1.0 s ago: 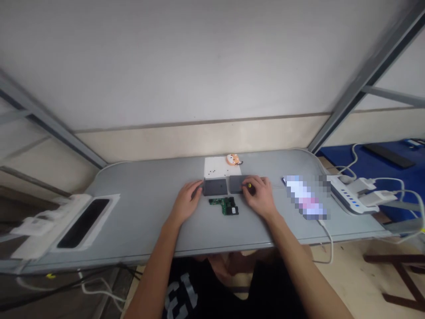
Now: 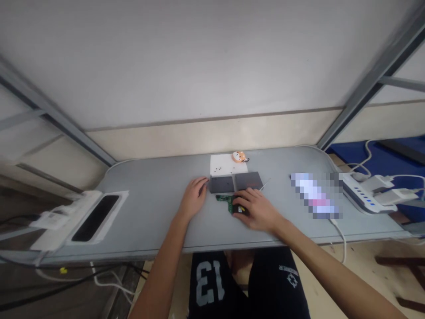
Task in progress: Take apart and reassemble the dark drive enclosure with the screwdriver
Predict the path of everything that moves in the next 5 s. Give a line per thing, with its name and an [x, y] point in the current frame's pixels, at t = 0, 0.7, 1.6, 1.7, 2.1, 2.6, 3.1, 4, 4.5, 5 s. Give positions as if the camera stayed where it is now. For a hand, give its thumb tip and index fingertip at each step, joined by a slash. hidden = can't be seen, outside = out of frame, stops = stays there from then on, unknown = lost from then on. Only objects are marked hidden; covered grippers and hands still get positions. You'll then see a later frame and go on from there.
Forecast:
black and yellow screwdriver: [242, 209] [233, 186] [252, 170] [260, 157] [251, 157] [246, 159] [245, 159] [249, 159] [247, 161] [242, 161]
green circuit board: [231, 203] [222, 183] stops
left hand: [205, 186]/[211, 180] [206, 187]/[210, 178] [216, 183]/[219, 174] [226, 184]/[229, 174] [230, 190]/[233, 174] [230, 191]/[233, 177] [231, 191]/[233, 177] [210, 168]/[214, 168] [218, 173]/[221, 169] [222, 177]/[222, 178]
right hand: [235, 215]/[233, 207] [227, 191]/[226, 185] [246, 164]/[241, 165] [264, 146]/[257, 145] [260, 143]/[252, 155] [249, 148]/[247, 159] [252, 146]/[247, 157] [255, 146]/[251, 157] [250, 146]/[247, 159] [246, 145]/[243, 157]

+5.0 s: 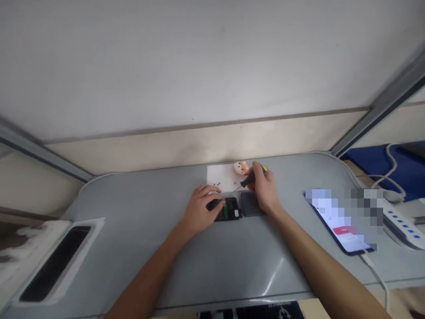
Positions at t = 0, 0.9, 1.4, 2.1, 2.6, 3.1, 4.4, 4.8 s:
black and yellow screwdriver: [248, 180] [247, 183] [249, 185] [254, 185] [251, 184] [245, 186] [240, 184] [245, 183]
left hand: [223, 200]/[224, 200] [221, 200]/[224, 202] [223, 201]/[224, 202] [227, 202]/[229, 203] [235, 218]/[234, 194] [232, 219]/[235, 201] [232, 219]/[232, 212] [233, 220]/[231, 213]
right hand: [254, 161]/[249, 175] [252, 165]/[250, 179] [250, 168]/[248, 183] [262, 169]/[258, 178] [249, 173]/[251, 175] [238, 180]/[242, 181] [248, 167]/[236, 175] [252, 164]/[237, 171]

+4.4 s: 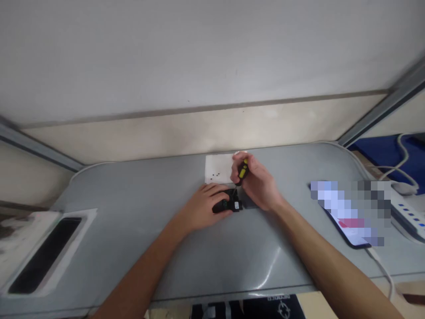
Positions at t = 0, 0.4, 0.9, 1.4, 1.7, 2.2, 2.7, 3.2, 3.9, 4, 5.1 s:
black and yellow screwdriver: [241, 175] [246, 174] [249, 174] [247, 172] [250, 175] [250, 175] [243, 179] [244, 175] [251, 172] [249, 171] [252, 173]
right hand: [251, 156]/[236, 165] [255, 152]/[237, 161] [258, 150]/[247, 160] [256, 151]/[244, 158] [249, 158]/[250, 166] [252, 156]/[252, 168] [251, 158]/[247, 168] [251, 158]/[248, 166] [251, 155]/[251, 166] [257, 149]/[244, 161] [251, 155]/[249, 166]

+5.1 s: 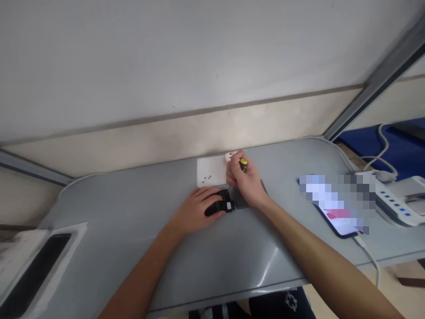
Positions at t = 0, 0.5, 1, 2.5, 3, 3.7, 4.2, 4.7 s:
black and yellow screwdriver: [238, 175] [235, 176] [238, 172] [241, 162] [235, 165] [223, 176] [223, 180] [222, 181]
left hand: [223, 211]/[224, 202] [223, 211]/[224, 203] [223, 212]/[224, 204] [210, 191]/[212, 186] [208, 191]/[210, 190] [206, 194]/[206, 195] [200, 190]/[205, 181] [204, 193]/[207, 198]
right hand: [235, 158]/[235, 167] [232, 162]/[235, 172] [233, 159]/[238, 166] [252, 145]/[247, 152] [246, 149]/[240, 159] [228, 166]/[228, 167] [223, 172]/[224, 172] [224, 172]/[225, 172]

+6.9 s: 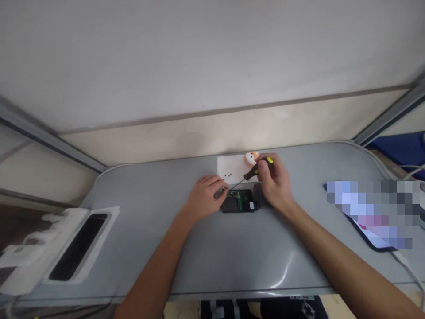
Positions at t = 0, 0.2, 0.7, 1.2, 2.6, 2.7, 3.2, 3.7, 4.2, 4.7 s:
black and yellow screwdriver: [251, 174] [253, 172] [256, 170] [260, 168] [248, 176] [247, 175] [246, 177] [247, 176] [251, 174] [255, 173]
right hand: [259, 162]/[257, 162] [262, 161]/[260, 161] [269, 157]/[265, 160] [277, 152]/[270, 157] [251, 165]/[250, 166] [250, 166]/[249, 167] [248, 169]/[248, 167] [249, 169]/[250, 168] [257, 166]/[254, 167] [261, 164]/[260, 163]

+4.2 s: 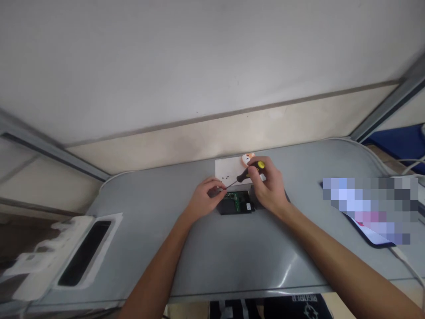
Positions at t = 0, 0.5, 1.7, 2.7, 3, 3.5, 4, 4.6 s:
black and yellow screwdriver: [244, 175] [248, 174] [246, 176] [242, 180] [242, 180] [241, 182] [229, 173] [228, 175]
right hand: [249, 167]/[248, 168] [253, 165]/[252, 165] [252, 168]/[251, 167] [243, 174]/[244, 173] [242, 174]/[243, 172] [241, 174]/[242, 173] [218, 161]/[222, 162] [220, 163]/[224, 170]

